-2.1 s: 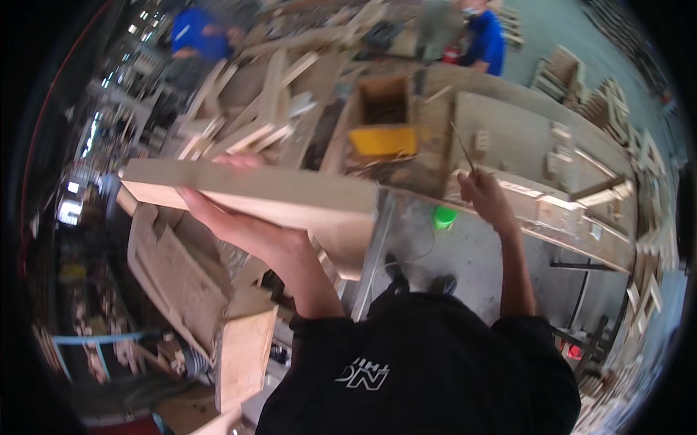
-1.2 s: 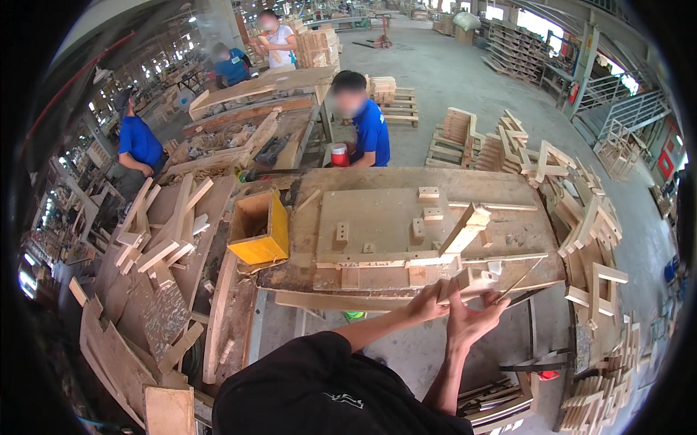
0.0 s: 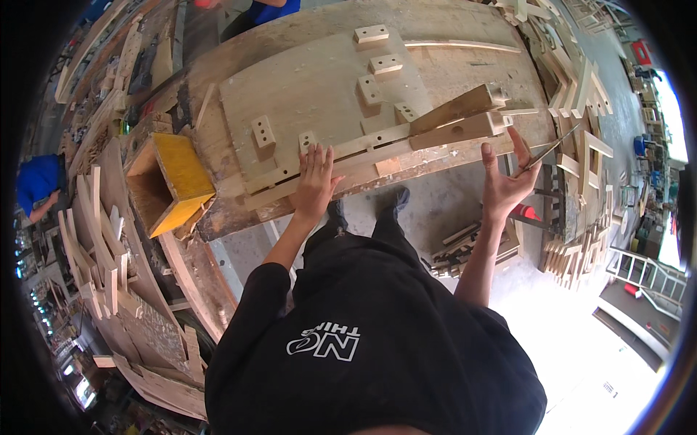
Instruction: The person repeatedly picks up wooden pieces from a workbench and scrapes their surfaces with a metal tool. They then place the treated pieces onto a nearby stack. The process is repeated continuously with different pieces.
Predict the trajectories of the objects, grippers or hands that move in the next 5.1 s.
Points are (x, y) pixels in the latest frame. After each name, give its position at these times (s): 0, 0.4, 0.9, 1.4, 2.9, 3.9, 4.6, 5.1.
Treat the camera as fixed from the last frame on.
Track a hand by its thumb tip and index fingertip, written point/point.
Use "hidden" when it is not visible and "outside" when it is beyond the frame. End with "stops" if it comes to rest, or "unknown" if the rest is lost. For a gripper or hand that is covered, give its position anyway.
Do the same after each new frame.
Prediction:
metal scraping knife: (550, 148) (544, 135) (546, 131) (543, 128) (538, 143) (544, 148) (540, 131) (514, 124)
L-shaped wooden piece: (419, 141) (421, 141) (420, 138) (409, 142) (430, 136) (362, 143) (425, 143) (416, 145)
left hand: (343, 176)/(332, 146) (351, 176)/(328, 146) (279, 198)/(250, 194) (284, 196)/(250, 191) (278, 194)/(243, 188) (343, 188)/(321, 155) (255, 193)/(233, 212) (324, 156)/(274, 190)
right hand: (482, 144)/(521, 135) (471, 131)/(515, 134) (473, 115)/(509, 136) (473, 108)/(520, 122) (506, 135)/(512, 139) (522, 144)/(522, 154) (460, 107)/(519, 120) (441, 111)/(490, 127)

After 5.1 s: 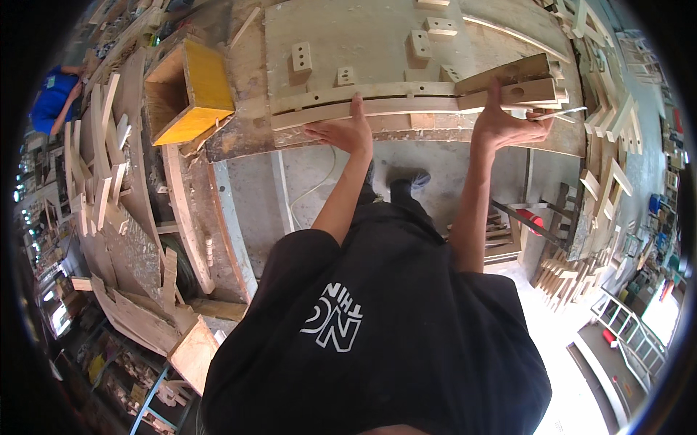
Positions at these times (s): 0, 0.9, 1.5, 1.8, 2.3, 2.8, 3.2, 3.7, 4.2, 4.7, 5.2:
metal scraping knife: (559, 113) (602, 163) (477, 254) (500, 267) (566, 308) (588, 313) (626, 315) (636, 215) (626, 201) (626, 234) (620, 193)
L-shaped wooden piece: (460, 104) (523, 116) (519, 162) (565, 192) (630, 255) (649, 264) (646, 234) (646, 217) (641, 211) (645, 218) (636, 239)
left hand: (361, 95)/(300, 116) (392, 133)/(392, 103) (393, 156)/(393, 133) (444, 185)/(445, 160) (553, 206)/(563, 186) (591, 206)/(601, 192) (603, 213)/(599, 201) (603, 219)/(601, 206) (600, 213)/(612, 203) (598, 212)/(610, 202) (543, 176)/(540, 155)
right hand: (491, 80)/(536, 108) (549, 132)/(574, 141) (504, 251)/(500, 242) (522, 269)/(519, 265) (563, 303)/(565, 293) (588, 307)/(588, 303) (621, 312)/(623, 300) (624, 205)/(628, 217) (617, 196)/(621, 208) (620, 226)/(616, 232) (612, 197)/(605, 192)

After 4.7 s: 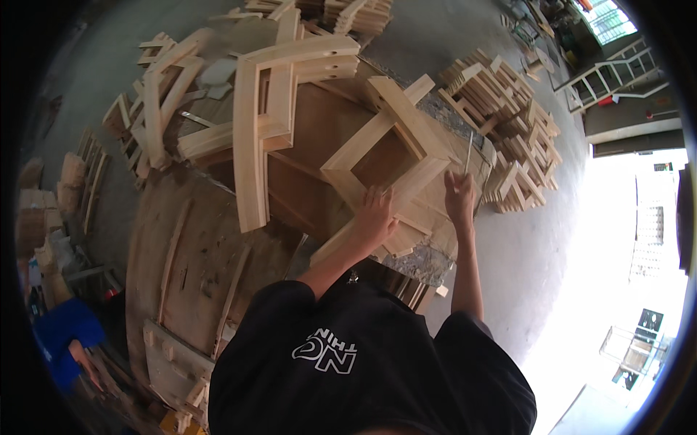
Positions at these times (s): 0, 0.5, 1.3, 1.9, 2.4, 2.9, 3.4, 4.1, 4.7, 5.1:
metal scraping knife: (469, 154) (317, 277) (288, 428) outside outside outside outside outside outside outside
L-shaped wooden piece: (431, 161) (441, 246) hidden hidden hidden hidden hidden hidden hidden hidden
left hand: (394, 218)/(389, 186) (279, 344)/(258, 340) outside outside outside outside outside outside outside outside
right hand: (445, 171)/(454, 176) (313, 304)/(312, 296) (291, 429)/(290, 424) outside/(237, 434) outside outside outside outside outside outside

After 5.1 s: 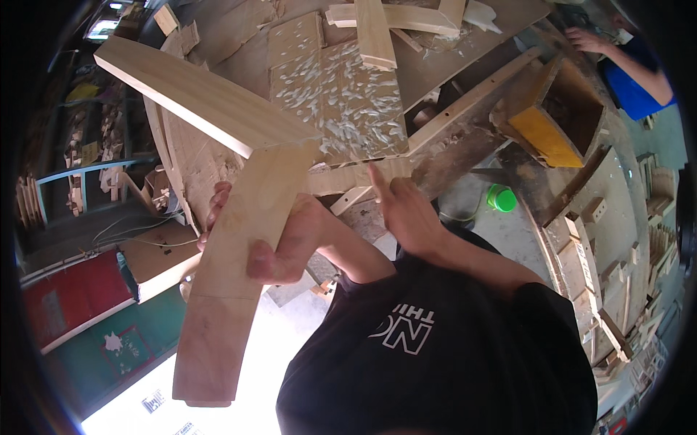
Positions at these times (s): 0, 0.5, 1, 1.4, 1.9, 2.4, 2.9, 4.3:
metal scraping knife: (357, 154) (406, 110) (421, 112) (449, 125) (409, 136) (265, 188) (216, 144) outside
L-shaped wooden piece: (278, 150) (204, 84) (90, 123) hidden hidden hidden hidden (41, 132)
left hand: (257, 244)/(191, 237) (104, 278)/(79, 228) unknown
right hand: (382, 207)/(373, 166) (415, 110)/(421, 120) (438, 115)/(442, 128) (466, 124)/(471, 138) (425, 111)/(426, 118) (362, 203)/(329, 164) (328, 149)/(267, 102) (378, 29)/(369, 5)

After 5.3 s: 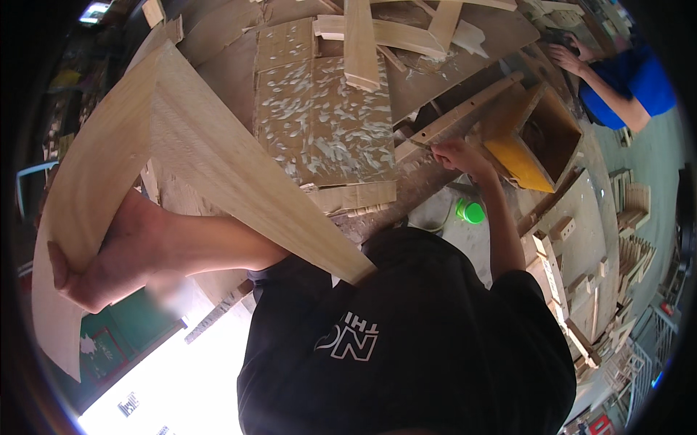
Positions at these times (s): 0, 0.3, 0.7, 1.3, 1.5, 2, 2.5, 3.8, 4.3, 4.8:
metal scraping knife: (416, 144) (471, 172) (600, 298) (562, 412) (577, 392) (581, 382) (580, 389) (574, 380) (577, 377) (531, 398)
L-shaped wooden piece: (155, 98) (297, 25) (613, 311) (547, 369) (562, 350) (564, 332) (568, 332) (566, 331) (565, 329) (563, 337)
left hand: (53, 248)/(37, 224) (58, 135)/(87, 49) (643, 300)/(653, 277) (535, 368)/(544, 365) (550, 355)/(557, 351) (528, 290)/(555, 285) (534, 286)/(558, 280) (525, 275)/(546, 264) (533, 304)/(558, 292) (523, 291)/(547, 285)
right hand: (434, 152)/(439, 162) (483, 178)/(485, 193) (581, 311)/(569, 306) (561, 387)/(551, 400) (574, 370)/(571, 382) (580, 358)/(582, 374) (583, 357)/(579, 372) (580, 341)/(578, 369) (580, 340)/(579, 370) (558, 371)/(553, 379)

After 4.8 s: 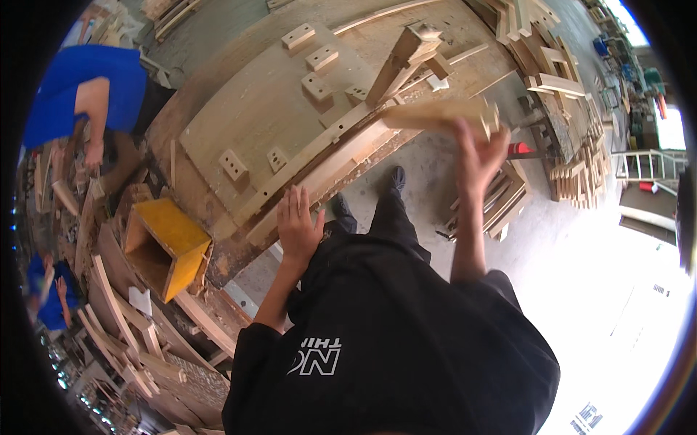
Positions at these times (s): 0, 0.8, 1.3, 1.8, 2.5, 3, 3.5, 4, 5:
metal scraping knife: (521, 153) (539, 235) (592, 220) (617, 177) (636, 114) (632, 121) (620, 75) hidden hidden
L-shaped wooden piece: (390, 120) (465, 149) (557, 122) (589, 85) (597, 97) (598, 112) (593, 84) (626, 59) (633, 74)
left hand: (322, 211)/(302, 184) (406, 195)/(396, 172) (512, 141)/(510, 119) (550, 74)/(556, 55) (622, 91)/(629, 106) (601, 83)/(607, 76) (571, 73)/(577, 62) (613, 46)/(621, 52) (622, 48)/(635, 57)
right hand: (458, 122)/(483, 119) (519, 228)/(520, 233) (581, 208)/(578, 216) (610, 170)/(602, 164) (621, 101)/(621, 106) (621, 107)/(620, 116) (605, 63)/(608, 74) (612, 24)/(610, 23) unknown

